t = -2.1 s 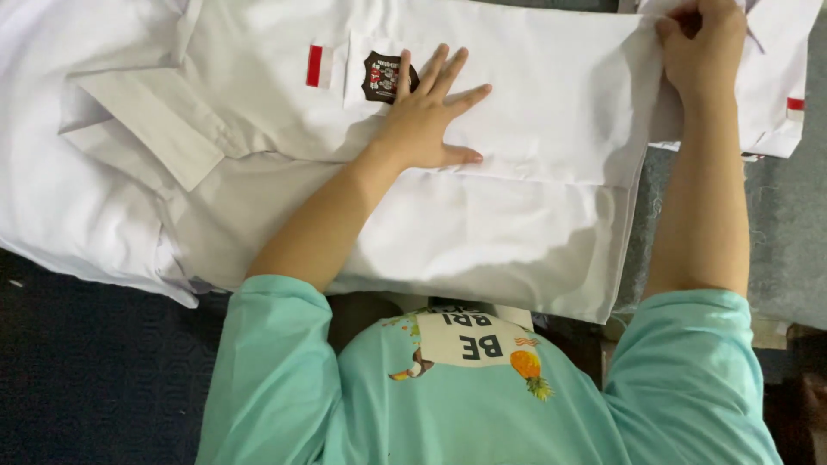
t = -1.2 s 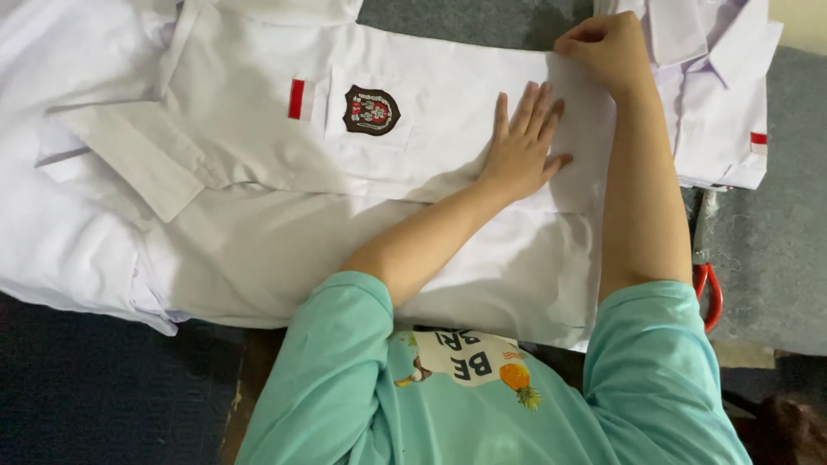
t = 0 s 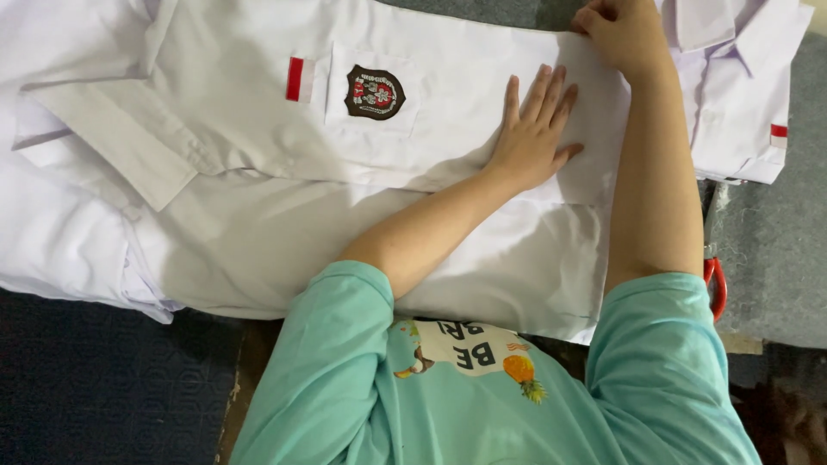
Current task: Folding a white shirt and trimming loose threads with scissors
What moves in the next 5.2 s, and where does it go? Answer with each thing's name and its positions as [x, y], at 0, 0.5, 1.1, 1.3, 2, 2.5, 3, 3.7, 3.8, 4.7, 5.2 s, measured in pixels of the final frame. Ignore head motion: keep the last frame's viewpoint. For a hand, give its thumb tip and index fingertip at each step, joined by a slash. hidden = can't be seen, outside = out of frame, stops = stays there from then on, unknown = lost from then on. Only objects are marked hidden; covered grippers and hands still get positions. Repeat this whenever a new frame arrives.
white school shirt with pocket badge: [364, 171] [367, 170] [366, 169] [366, 170] [361, 173] [350, 172] [325, 171] [335, 171] [334, 169] [335, 184] [334, 182]
red-handled scissors: [711, 261] [711, 261] [711, 261] [711, 261] [711, 261] [711, 261] [696, 266] [752, 284] [752, 268] [617, 143] [608, 151]
left hand: [583, 147]/[575, 87] [583, 148]/[574, 87] [583, 148]/[576, 87] [584, 147]/[576, 87] [564, 53]/[563, 78] [549, 90]/[546, 82] [541, 96]/[541, 82] [543, 82]/[546, 89] [544, 82]/[547, 90] stops
right hand: [583, 19]/[581, 29] [574, 28]/[570, 33] [585, 15]/[596, 26] [590, 5]/[583, 21] [573, 87]/[569, 86] [675, 196]/[673, 189] [673, 279]/[694, 285] [712, 305]/[712, 297] [717, 304]/[692, 290] [657, 158]/[573, 198] [643, 159]/[580, 199]

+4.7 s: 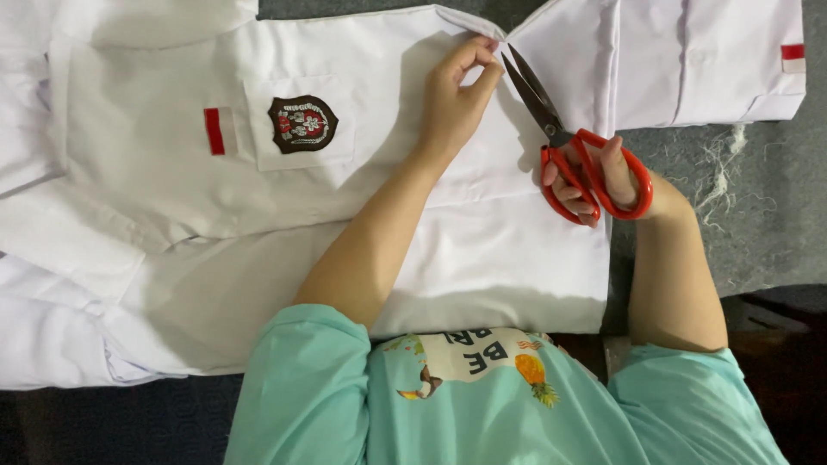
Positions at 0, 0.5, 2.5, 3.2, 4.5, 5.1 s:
white school shirt with pocket badge: [313, 209] [311, 209] [306, 199] [324, 172] [351, 163] [348, 167]
red-handled scissors: [567, 146] [570, 142] [698, 235] [702, 227] hidden hidden
right hand: [627, 140]/[550, 188] [618, 135]/[563, 182] [693, 251]/[714, 229] [592, 148]/[602, 153] [184, 223]/[183, 215] [149, 239]/[144, 229]

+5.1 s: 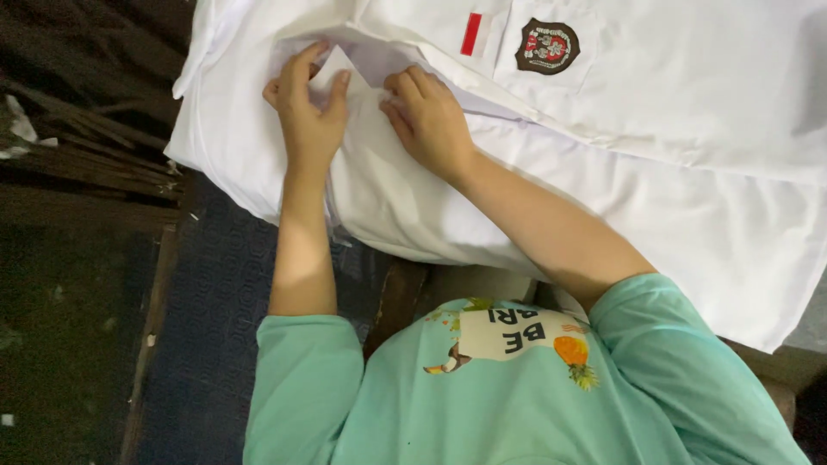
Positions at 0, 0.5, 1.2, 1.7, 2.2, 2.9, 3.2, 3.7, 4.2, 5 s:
left hand: [346, 75]/[328, 53] [337, 71]/[334, 80] [383, 45]/[403, 51] [375, 65]/[390, 69] [381, 75]/[390, 82] [377, 83]/[387, 92] [386, 89]/[389, 91] [389, 97]/[387, 92] [391, 100]/[391, 95] [389, 77]/[386, 86]
right hand: [386, 102]/[390, 91] [379, 100]/[388, 89] [375, 104]/[392, 110] [390, 94]/[398, 103] [396, 91]/[405, 100] [395, 90]/[408, 93] [393, 90]/[402, 86] [405, 90]/[413, 101] [408, 92]/[411, 101] [408, 79]/[391, 77]

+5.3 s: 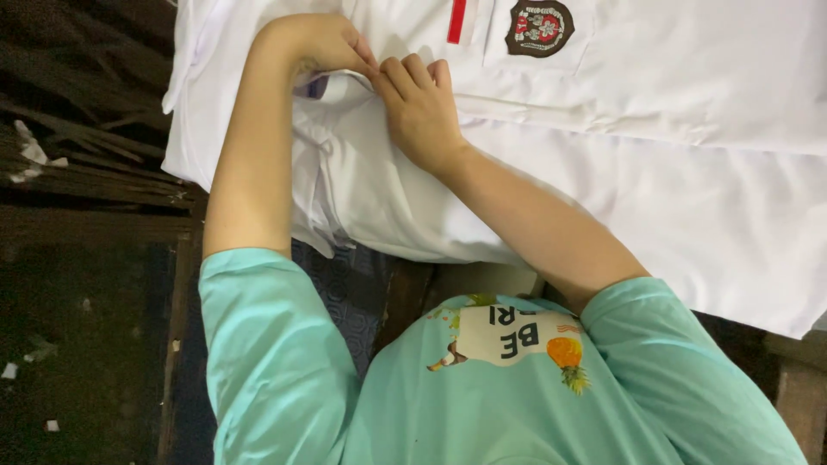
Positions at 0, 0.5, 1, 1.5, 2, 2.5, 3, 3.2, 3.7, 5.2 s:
left hand: [374, 78]/[372, 79] [326, 12]/[332, 11] [340, 71]/[302, 109] [310, 59]/[306, 84] [332, 65]/[292, 97] [309, 76]/[306, 43] [299, 98]/[285, 124] [280, 98]/[287, 119] [285, 46]/[283, 72] [426, 119]/[433, 95]
right hand: [396, 79]/[378, 73] [388, 89]/[376, 70] [384, 90]/[390, 102] [367, 105]/[347, 75] [376, 130]/[347, 98] [387, 108]/[372, 67] [372, 135]/[350, 88] [370, 138]/[351, 93] [373, 135]/[353, 85] [451, 113]/[458, 116]

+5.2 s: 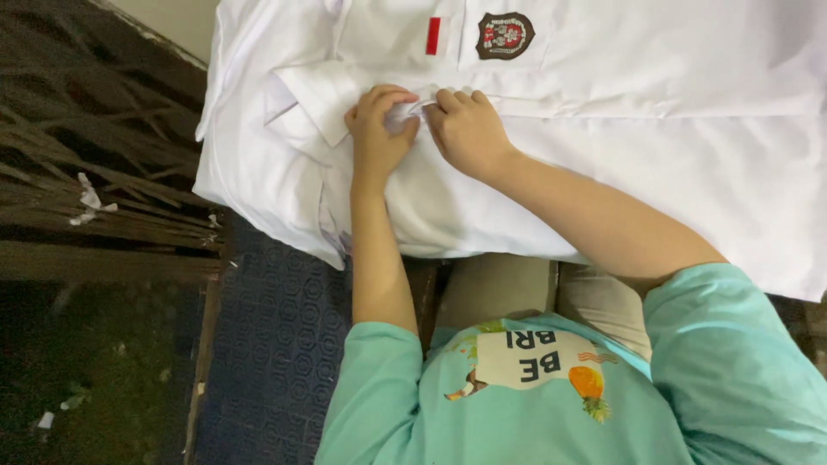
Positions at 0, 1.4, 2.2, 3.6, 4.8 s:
left hand: [412, 124]/[415, 101] [415, 102]/[419, 93] [417, 99]/[419, 92] [422, 112]/[417, 111] [421, 118]/[413, 120]
right hand: [434, 117]/[441, 121] [422, 118]/[419, 114] [426, 122]/[423, 111] [426, 110]/[442, 117] [444, 99]/[441, 112]

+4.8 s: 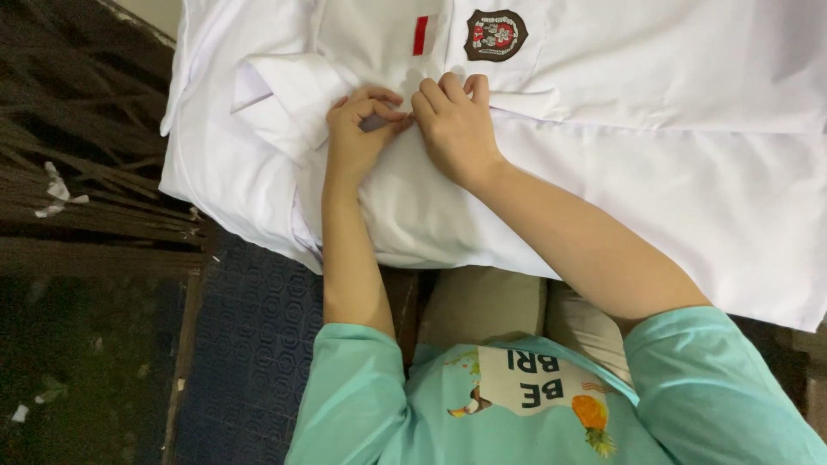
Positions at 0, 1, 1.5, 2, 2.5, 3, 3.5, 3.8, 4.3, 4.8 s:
left hand: [409, 119]/[400, 121] [293, 90]/[275, 110] [277, 80]/[267, 118] [273, 66]/[263, 103] [264, 75]/[260, 106] [259, 76]/[259, 111] [262, 78]/[261, 113] [279, 74]/[247, 65] [470, 131]/[476, 115] [477, 107]/[481, 104]
right hand: [434, 101]/[431, 115] [419, 134]/[423, 129] [413, 134]/[431, 111] [668, 138]/[675, 110] [799, 147]/[807, 121] [819, 133]/outside outside outside [505, 174]/[513, 174] [487, 132]/[491, 126]

